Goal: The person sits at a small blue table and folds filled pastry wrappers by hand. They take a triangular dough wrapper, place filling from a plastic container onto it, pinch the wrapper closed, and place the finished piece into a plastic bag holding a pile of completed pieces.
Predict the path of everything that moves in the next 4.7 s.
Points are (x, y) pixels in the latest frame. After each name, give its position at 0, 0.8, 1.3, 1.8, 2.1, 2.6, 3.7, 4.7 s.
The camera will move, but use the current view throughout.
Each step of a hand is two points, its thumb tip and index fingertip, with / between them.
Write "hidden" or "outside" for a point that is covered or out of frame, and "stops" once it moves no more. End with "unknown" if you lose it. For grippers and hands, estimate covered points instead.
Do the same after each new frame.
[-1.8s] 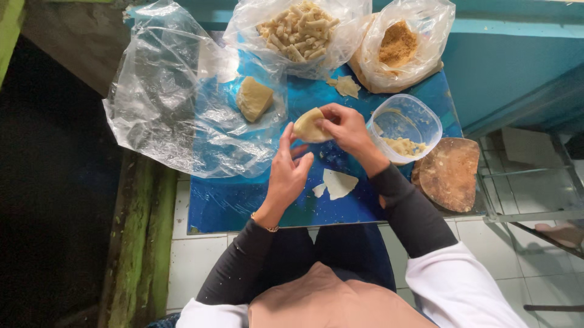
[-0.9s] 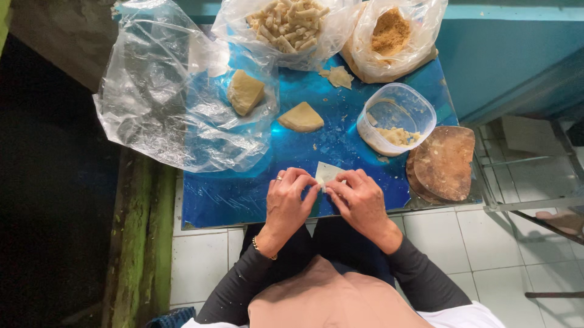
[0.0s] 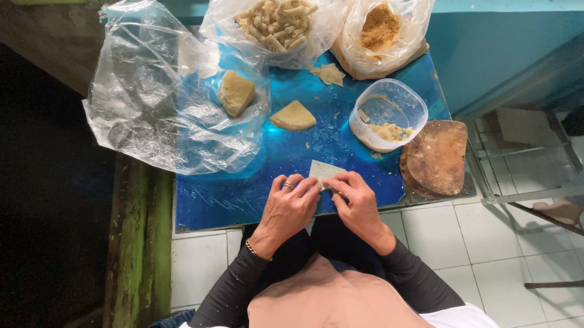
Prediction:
small pale plastic spoon: hidden hidden hidden hidden hidden hidden (382, 32) (336, 167)
left hand: (316, 197)/(318, 186) (312, 199)/(316, 186) (319, 206)/(316, 185) (318, 207)/(315, 186) (318, 206)/(316, 185) (317, 206)/(316, 185) (319, 207)/(317, 186) (319, 193)/(328, 172)
right hand: (334, 192)/(326, 179) (377, 153)/(379, 138) (338, 181)/(316, 175) (336, 175)/(319, 172) (338, 171)/(314, 162) (382, 110)/(368, 104) (394, 33)/(399, 36) (355, 162)/(347, 159)

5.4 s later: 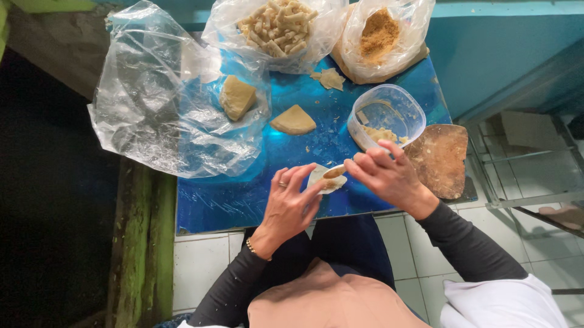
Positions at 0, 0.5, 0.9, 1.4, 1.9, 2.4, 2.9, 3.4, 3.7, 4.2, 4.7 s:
small pale plastic spoon: (337, 170) (389, 41) (379, 51) stops
left hand: (316, 199)/(322, 182) (304, 196)/(301, 185) (307, 193)/(303, 185) (313, 190)/(310, 189) (310, 191)/(310, 183) (315, 193)/(314, 186) (315, 191)/(314, 186) (314, 182)/(317, 177) (314, 183)/(315, 179) (318, 179)/(317, 175) (321, 179)/(318, 177)
right hand: (359, 165)/(349, 162) (401, 43)/(400, 45) (355, 137)/(355, 136) (343, 180)/(348, 175) (338, 181)/(343, 173) (333, 196)/(328, 181) (331, 186)/(326, 180) (329, 185)/(327, 180) (329, 185)/(322, 177) (324, 181)/(326, 173) (327, 181)/(326, 173)

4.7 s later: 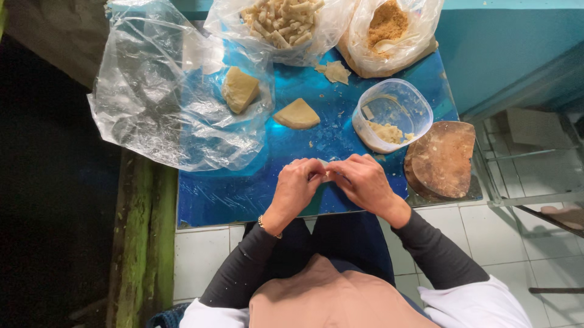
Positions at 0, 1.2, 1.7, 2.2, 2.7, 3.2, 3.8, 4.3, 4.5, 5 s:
triangular dough wrapper: (326, 171) (323, 168) (325, 167) (323, 165) (323, 158) (321, 154) (313, 67) hidden hidden hidden
left hand: (324, 176)/(321, 173) (319, 174)/(319, 175) (317, 176)/(317, 175) (319, 174)/(318, 170) (315, 163)/(316, 160) (318, 150)/(315, 152) (304, 138)/(310, 140) (275, 128)/(285, 124) (264, 131)/(272, 124) (294, 152)/(297, 125)
right hand: (331, 177)/(330, 170) (329, 180)/(327, 173) (329, 177)/(327, 166) (327, 173)/(327, 165) (330, 164)/(325, 153) (325, 162)/(323, 150) (324, 69)/(322, 62) (309, 82)/(304, 73) (297, 129)/(297, 116) (302, 111)/(302, 107)

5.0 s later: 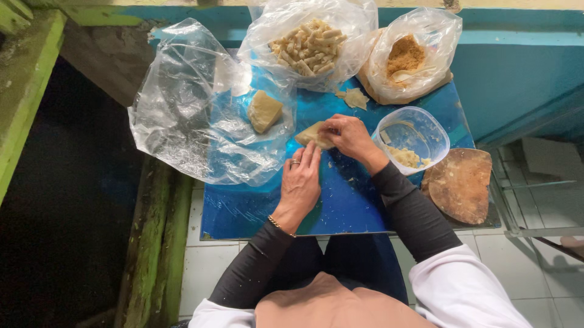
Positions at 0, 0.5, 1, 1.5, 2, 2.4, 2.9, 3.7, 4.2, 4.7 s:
triangular dough wrapper: (317, 133) (316, 133) (338, 106) (338, 200) (343, 200) stops
left hand: (312, 172)/(316, 147) (315, 169)/(317, 144) (315, 170)/(317, 146) (323, 198)/(328, 186) (326, 212)/(328, 198) (326, 214)/(328, 200) (327, 215)/(330, 200) (326, 215)/(330, 198) (326, 216)/(328, 202) (326, 216)/(327, 203)
right hand: (321, 134)/(321, 130) (325, 127)/(324, 125) (345, 105)/(342, 106) (347, 213)/(338, 201) (404, 174)/(402, 164) (401, 173)/(402, 164) (398, 171)/(407, 159) (363, 195)/(342, 184) (423, 88)/(418, 80) (417, 63)/(416, 62)

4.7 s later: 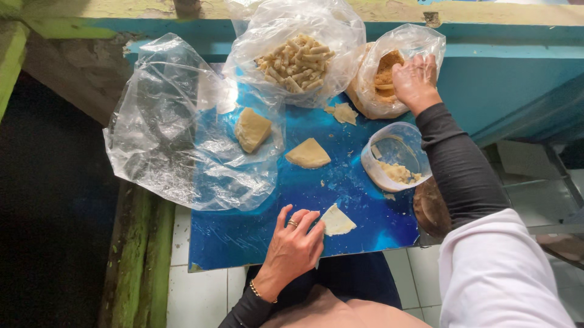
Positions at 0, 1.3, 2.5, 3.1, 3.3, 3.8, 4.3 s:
small pale plastic spoon: (387, 86) (365, 180) (384, 146) (393, 92) stops
left hand: (320, 239)/(321, 225) (317, 229)/(324, 212) (316, 232)/(315, 220) (319, 230)/(314, 225) (318, 227)/(313, 221) (318, 226)/(315, 220) (318, 225)/(314, 225)
right hand: (401, 78)/(400, 77) (387, 172)/(381, 170) (407, 141)/(400, 139) (372, 170)/(372, 171) (350, 225)/(356, 218) (349, 225)/(355, 212) (349, 224)/(353, 219)

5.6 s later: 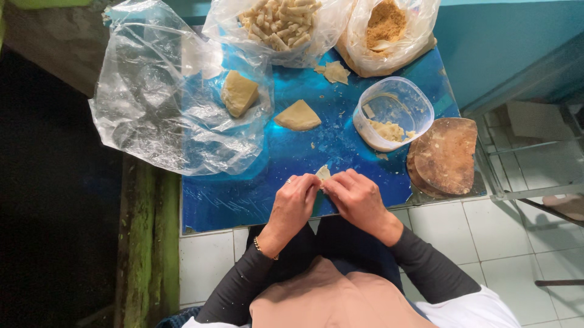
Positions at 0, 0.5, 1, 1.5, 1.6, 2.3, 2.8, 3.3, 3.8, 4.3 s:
triangular dough wrapper: (323, 177) (324, 176) (323, 177) (323, 178) (323, 177) (325, 179) (322, 176) (324, 174) (322, 168) (323, 165)
left hand: (318, 186)/(316, 184) (318, 182)/(315, 181) (318, 187)/(318, 184) (320, 190)/(319, 185) (321, 186)/(319, 184) (320, 186)/(317, 184) (319, 186)/(319, 182) (318, 183)/(319, 177) (319, 170)/(314, 167) (320, 165)/(317, 161)
right hand: (326, 191)/(325, 185) (328, 184)/(326, 177) (326, 186)/(327, 183) (326, 188)/(330, 184) (326, 186)/(330, 183) (328, 187)/(327, 178) (326, 181)/(328, 177) (328, 178)/(328, 172) (327, 177)/(325, 161) (326, 167)/(326, 158)

